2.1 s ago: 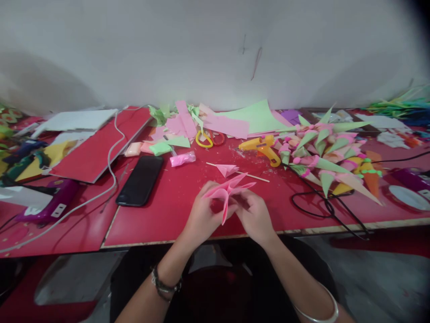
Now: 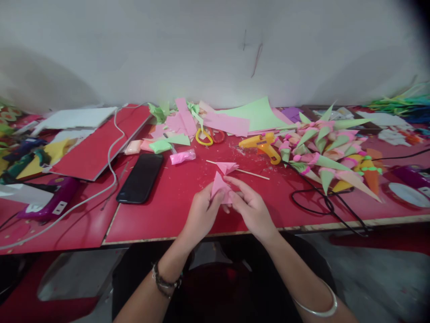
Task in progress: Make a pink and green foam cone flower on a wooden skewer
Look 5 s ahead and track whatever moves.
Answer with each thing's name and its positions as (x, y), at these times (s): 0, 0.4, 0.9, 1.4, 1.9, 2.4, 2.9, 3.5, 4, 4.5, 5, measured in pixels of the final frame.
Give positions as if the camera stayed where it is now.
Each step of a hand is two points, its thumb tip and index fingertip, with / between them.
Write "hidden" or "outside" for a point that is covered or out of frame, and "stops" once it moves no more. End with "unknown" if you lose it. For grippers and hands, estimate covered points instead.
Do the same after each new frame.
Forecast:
pink origami paper: (220, 188) (219, 195) (231, 198) (233, 194) (225, 193) (230, 201) (231, 197) (230, 202) (231, 200) (228, 198) (227, 197)
left hand: (224, 189)/(227, 199) (225, 196)/(221, 205) (226, 199)/(218, 216) (222, 196)/(219, 215) (215, 197)/(213, 217) (219, 202)/(218, 221) (226, 198)/(222, 218) (218, 191)/(214, 218) (158, 172)/(139, 159) (198, 177)/(196, 169) (223, 194)/(215, 213)
right hand: (230, 192)/(223, 178) (228, 197)/(225, 199) (232, 195)/(231, 201) (236, 191)/(240, 207) (231, 208)/(224, 191) (229, 201)/(228, 200) (231, 194)/(236, 187) (229, 196)/(226, 197) (232, 194)/(231, 198) (229, 194)/(228, 199) (235, 193)/(232, 178)

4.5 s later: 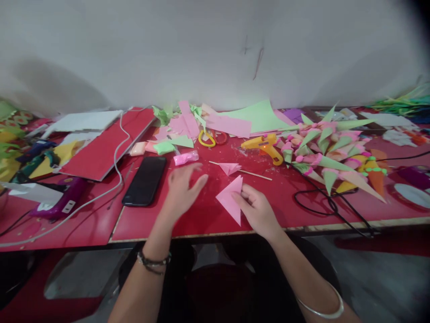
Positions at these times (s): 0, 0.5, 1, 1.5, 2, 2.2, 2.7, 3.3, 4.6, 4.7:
pink origami paper: (231, 197) (230, 197) (229, 193) (232, 192) (239, 194) (243, 199) (237, 194) (238, 185) (232, 180) (232, 180)
left hand: (201, 177)/(199, 169) (226, 193)/(218, 212) (224, 199)/(225, 219) (235, 202)/(233, 222) (238, 206)/(237, 225) (240, 213)/(236, 230) (234, 199)/(229, 222) (228, 195)/(228, 212) (197, 187)/(210, 182) (195, 180)/(204, 172)
right hand: (232, 194)/(231, 199) (238, 193)/(235, 178) (231, 203)/(227, 205) (234, 195)/(241, 199) (233, 198)/(237, 207) (234, 200)/(240, 211) (239, 188)/(243, 209) (241, 187)/(239, 207) (235, 195)/(233, 198) (235, 195)/(233, 199)

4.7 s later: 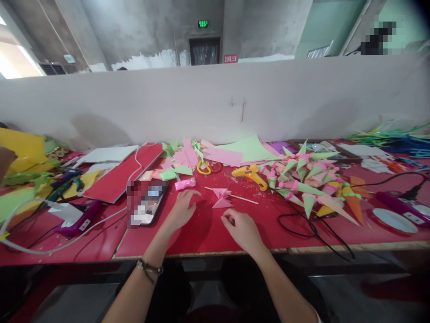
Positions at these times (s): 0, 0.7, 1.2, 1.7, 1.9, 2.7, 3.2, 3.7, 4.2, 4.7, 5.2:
pink origami paper: (222, 204) (232, 205) (230, 205) (207, 192) (200, 195) (197, 194) (200, 198) (214, 201) (216, 202) (217, 204) (220, 205)
wooden skewer: (232, 196) (232, 196) (232, 196) (231, 196) (231, 196) (229, 186) (211, 207) (215, 210) stops
left hand: (192, 203)/(200, 196) (219, 209)/(219, 209) (211, 206)/(213, 207) (208, 198)/(206, 207) (200, 199)/(199, 210) (196, 199)/(197, 212) (198, 202)/(194, 216) (208, 207)/(209, 213) (206, 201)/(208, 216) stops
right hand: (224, 217)/(224, 221) (228, 213)/(226, 218) (234, 205)/(230, 204) (225, 194)/(218, 190) (236, 199)/(235, 193) (230, 196)/(227, 200) (217, 211)/(209, 209) (214, 211)/(213, 217) (214, 208)/(217, 222) (213, 212)/(219, 229) (214, 213)/(214, 215)

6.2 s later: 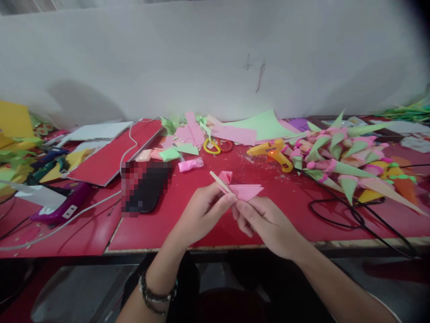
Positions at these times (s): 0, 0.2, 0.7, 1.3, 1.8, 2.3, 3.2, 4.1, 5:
pink origami paper: (243, 192) (244, 197) (244, 198) (238, 196) (238, 197) (236, 196) (240, 198) (237, 201) (233, 205)
wooden skewer: (233, 196) (232, 202) (233, 204) (233, 201) (232, 202) (232, 202) (234, 205) (241, 204) (238, 205)
left hand: (234, 194)/(232, 210) (234, 195)/(233, 215) (233, 194)/(229, 216) (143, 193)/(139, 183) (140, 200)/(135, 184) unknown
right hand: (236, 201)/(242, 228) (235, 206)/(240, 229) (232, 206)/(248, 231) (233, 204)/(233, 223) (231, 205)/(232, 223) (230, 205)/(232, 226) (232, 206)/(244, 229) (235, 201)/(227, 205) (236, 204)/(222, 194)

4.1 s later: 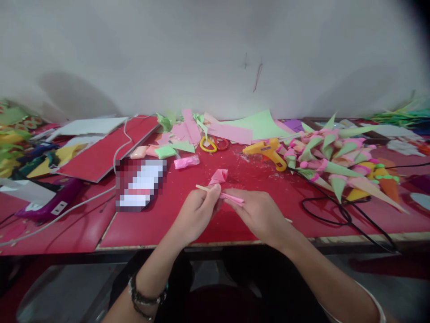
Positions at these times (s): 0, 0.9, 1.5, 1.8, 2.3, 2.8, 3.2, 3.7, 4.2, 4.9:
pink origami paper: (231, 198) (227, 202) (221, 199) (228, 194) (235, 198) (235, 200) (237, 204) (231, 202) (221, 205) (238, 199)
wooden skewer: (235, 201) (232, 202) (232, 200) (234, 202) (232, 205) (229, 208) (228, 205) (224, 204) (232, 204) (235, 204)
left hand: (219, 184)/(214, 212) (214, 185)/(207, 203) (212, 184)/(205, 199) (213, 185)/(208, 202) (219, 194)/(218, 203) (225, 203)/(225, 205) (220, 191)/(227, 194) (213, 185)/(217, 198) (212, 184)/(208, 212) (225, 195)/(222, 196)
right hand: (229, 198)/(222, 202) (229, 201)/(216, 191) (228, 204)/(213, 195) (226, 202)/(220, 187) (225, 205)/(224, 217) (224, 208)/(226, 219) (224, 206)/(231, 221) (225, 206)/(227, 219) (232, 206)/(216, 194) (234, 206)/(242, 229)

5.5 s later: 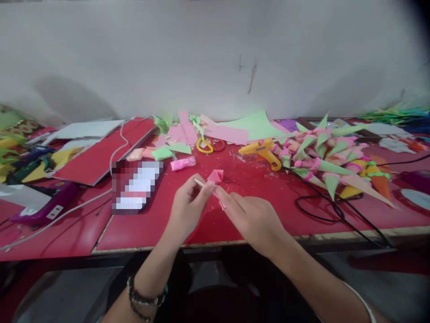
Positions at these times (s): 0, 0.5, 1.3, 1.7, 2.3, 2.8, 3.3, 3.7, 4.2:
pink origami paper: (220, 198) (224, 207) (215, 199) (219, 204) (217, 197) (201, 180) (187, 180) (187, 179) hidden
wooden skewer: (224, 201) (222, 210) (221, 203) (224, 207) (224, 202) (234, 199) (238, 197) (224, 191) (225, 179)
left hand: (212, 183)/(205, 198) (214, 199)/(215, 206) (211, 185)/(208, 202) (214, 192)/(216, 201) (213, 186)/(212, 200) (190, 174)/(193, 184) (188, 187)/(185, 181) (188, 184)/(187, 177) (193, 184)/(193, 179)
right hand: (228, 204)/(214, 190) (223, 211)/(217, 225) (220, 203)/(219, 215) (218, 208)/(215, 217) (221, 202)/(219, 206) (224, 199)/(222, 189) (228, 198)/(226, 196) (219, 190)/(213, 177) (214, 179)/(213, 174)

